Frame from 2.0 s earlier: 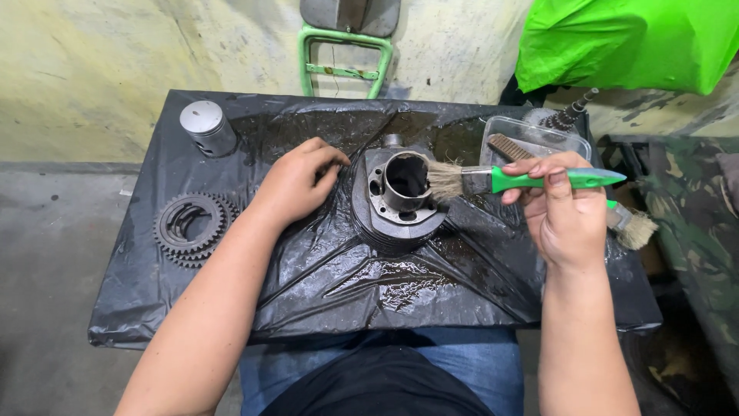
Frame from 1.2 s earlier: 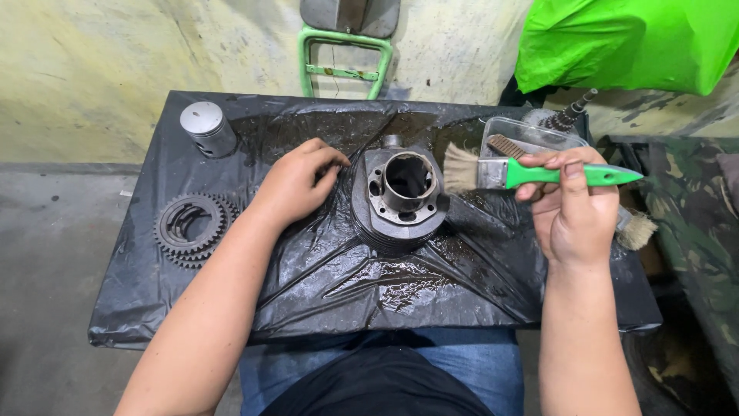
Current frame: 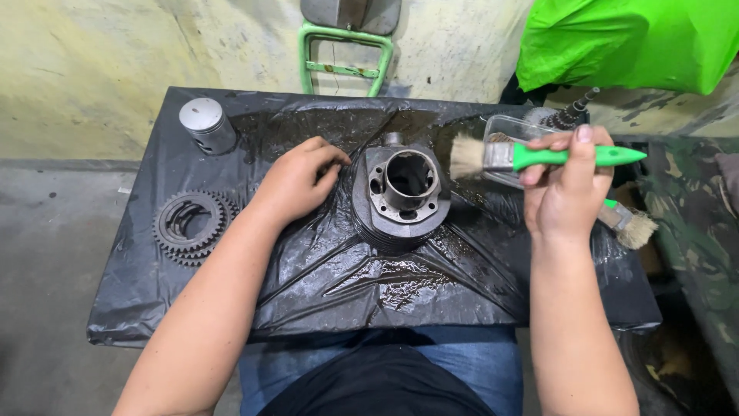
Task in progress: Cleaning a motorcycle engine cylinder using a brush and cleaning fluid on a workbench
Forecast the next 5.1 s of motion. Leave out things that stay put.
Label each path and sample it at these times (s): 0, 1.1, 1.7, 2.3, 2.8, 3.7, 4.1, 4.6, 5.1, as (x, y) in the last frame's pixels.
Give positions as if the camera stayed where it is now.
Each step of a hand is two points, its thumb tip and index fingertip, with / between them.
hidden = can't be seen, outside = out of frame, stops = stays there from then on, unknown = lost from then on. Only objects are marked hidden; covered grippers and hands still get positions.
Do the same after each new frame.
green-handled paintbrush: (531, 156) (490, 150) (451, 139) (385, 134) (398, 129) (476, 149) (505, 139) (498, 148) (490, 125)
right hand: (589, 130)/(562, 148) (531, 106)/(513, 141) (455, 86)/(446, 129) (345, 88)/(374, 127) (368, 57)/(384, 104) (516, 100)/(497, 135) (559, 107)/(531, 131) (551, 109)/(521, 139) (532, 113)/(513, 117)

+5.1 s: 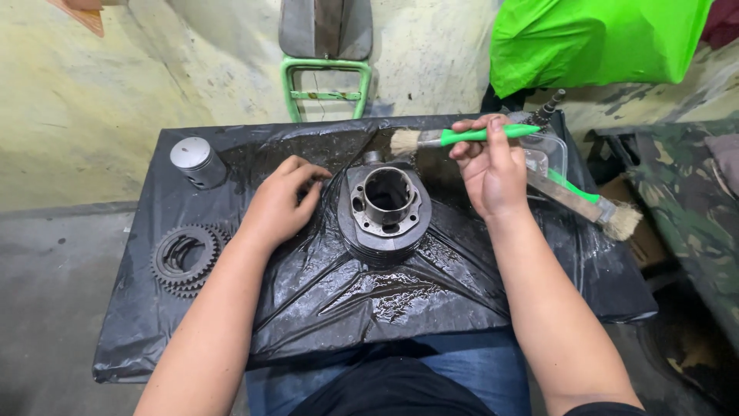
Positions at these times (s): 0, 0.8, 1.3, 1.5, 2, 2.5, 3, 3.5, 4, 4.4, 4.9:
green-handled paintbrush: (458, 136) (443, 149) (449, 146) (436, 156) (446, 157) (474, 173) (454, 205) (469, 158) (475, 174) (462, 203) (472, 187)
left hand: (318, 186)/(326, 175) (324, 184)/(316, 135) (322, 183)/(319, 183) stops
right hand: (496, 122)/(479, 127) (479, 129)/(461, 135) (482, 124)/(465, 141) (470, 128)/(452, 151) (485, 122)/(460, 151) (506, 117)/(493, 158) (458, 157)/(463, 187) (498, 125)/(484, 152) (503, 137)/(493, 167) (479, 154)/(480, 188) (492, 140)/(486, 178)

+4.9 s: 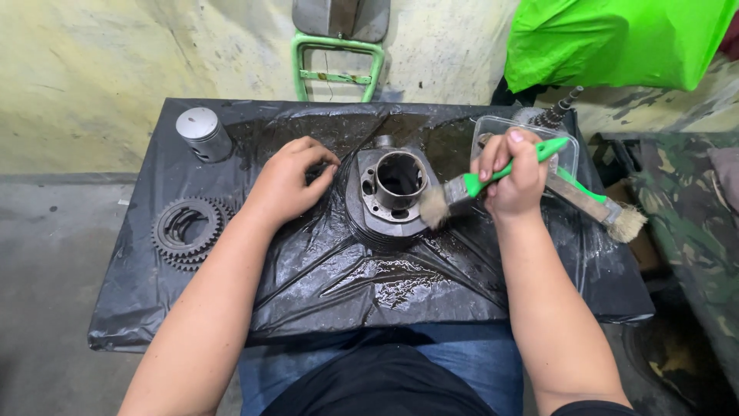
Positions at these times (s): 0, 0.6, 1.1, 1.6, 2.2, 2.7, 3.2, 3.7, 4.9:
green-handled paintbrush: (485, 178) (461, 154) (493, 173) (437, 213) (346, 177) (342, 190) (396, 223) (467, 182) (369, 180)
left hand: (333, 170)/(335, 165) (334, 171)/(336, 165) (335, 171)/(337, 165) (333, 171)/(336, 164) (321, 159)/(324, 153) (317, 156)/(323, 150) (320, 158)/(325, 153) (323, 160)/(328, 155) (315, 154)/(321, 149)
right hand: (510, 131)/(500, 170) (486, 131)/(472, 158) (527, 126)/(513, 164) (449, 184)/(447, 210) (319, 173)/(341, 179) (314, 185)/(340, 194) (372, 209)/(395, 238) (457, 149)/(466, 193) (334, 155)/(352, 185)

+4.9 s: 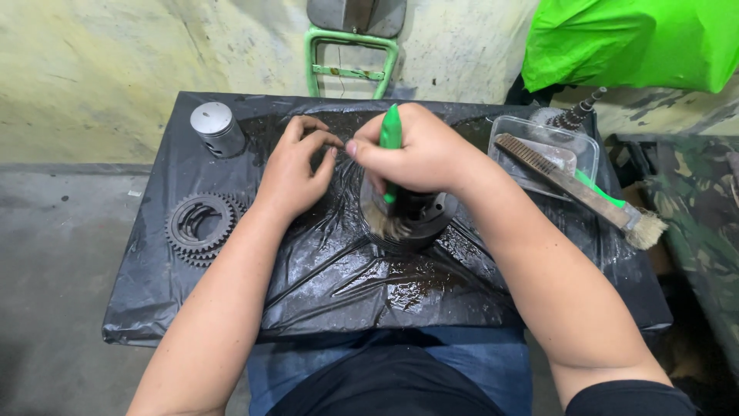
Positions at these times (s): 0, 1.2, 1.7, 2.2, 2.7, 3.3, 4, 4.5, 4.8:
green-handled paintbrush: (390, 179) (481, 189) (450, 123) (375, 161) (367, 186) (375, 195) (369, 160) (442, 219) (507, 184)
right hand: (355, 153)/(373, 185) (473, 151)/(474, 187) (438, 80)/(435, 123) (351, 130)/(357, 159) (332, 171)/(352, 196) (348, 179)/(365, 206) (338, 143)/(358, 170) (422, 201)/(436, 238) (522, 142)/(520, 192)

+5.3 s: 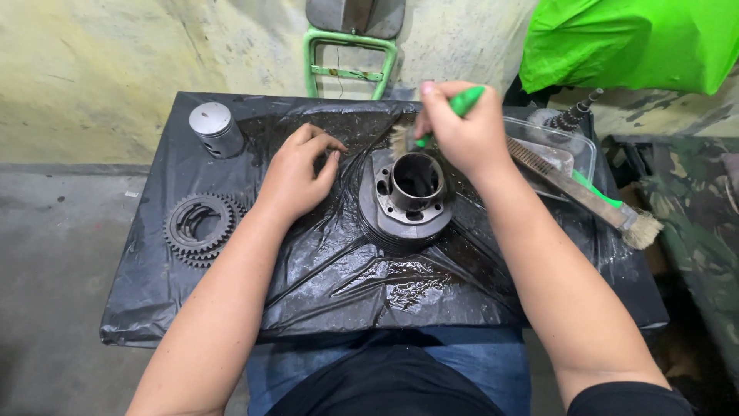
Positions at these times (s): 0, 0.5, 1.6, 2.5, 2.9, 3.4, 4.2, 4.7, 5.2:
green-handled paintbrush: (433, 127) (381, 131) (368, 153) (393, 191) (398, 186) (418, 225) (502, 167) (504, 168) (508, 163)
right hand: (422, 86)/(415, 121) (354, 99)/(361, 140) (333, 122)/(363, 147) (362, 168)/(379, 197) (355, 179)/(387, 202) (391, 236)/(429, 254) (526, 128)/(521, 174) (532, 121)/(522, 168) (542, 118)/(529, 163)

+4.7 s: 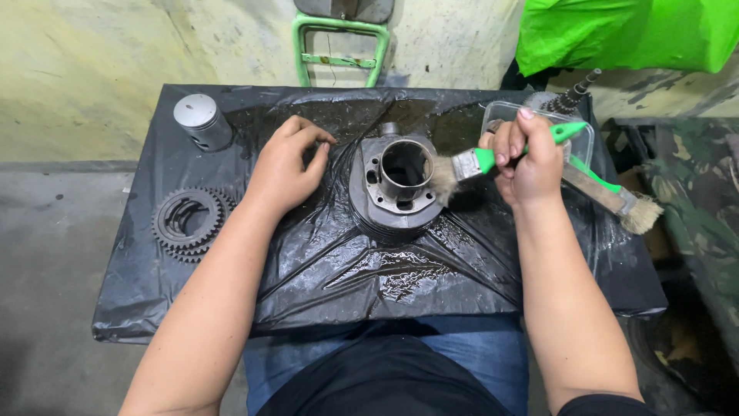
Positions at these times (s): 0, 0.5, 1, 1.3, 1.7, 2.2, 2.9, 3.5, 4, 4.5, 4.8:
green-handled paintbrush: (497, 155) (501, 150) (493, 149) (462, 137) (488, 143) (475, 121) (471, 140) (496, 149) (496, 150) (497, 151) (487, 147)
right hand: (525, 106)/(516, 155) (535, 103)/(523, 150) (536, 104)/(518, 150) (504, 115)/(476, 145) (543, 106)/(508, 142) (528, 111)/(495, 109) (516, 112)/(492, 133) (554, 113)/(521, 141) (554, 111)/(520, 140) (554, 108)/(521, 139) (547, 109)/(512, 139)

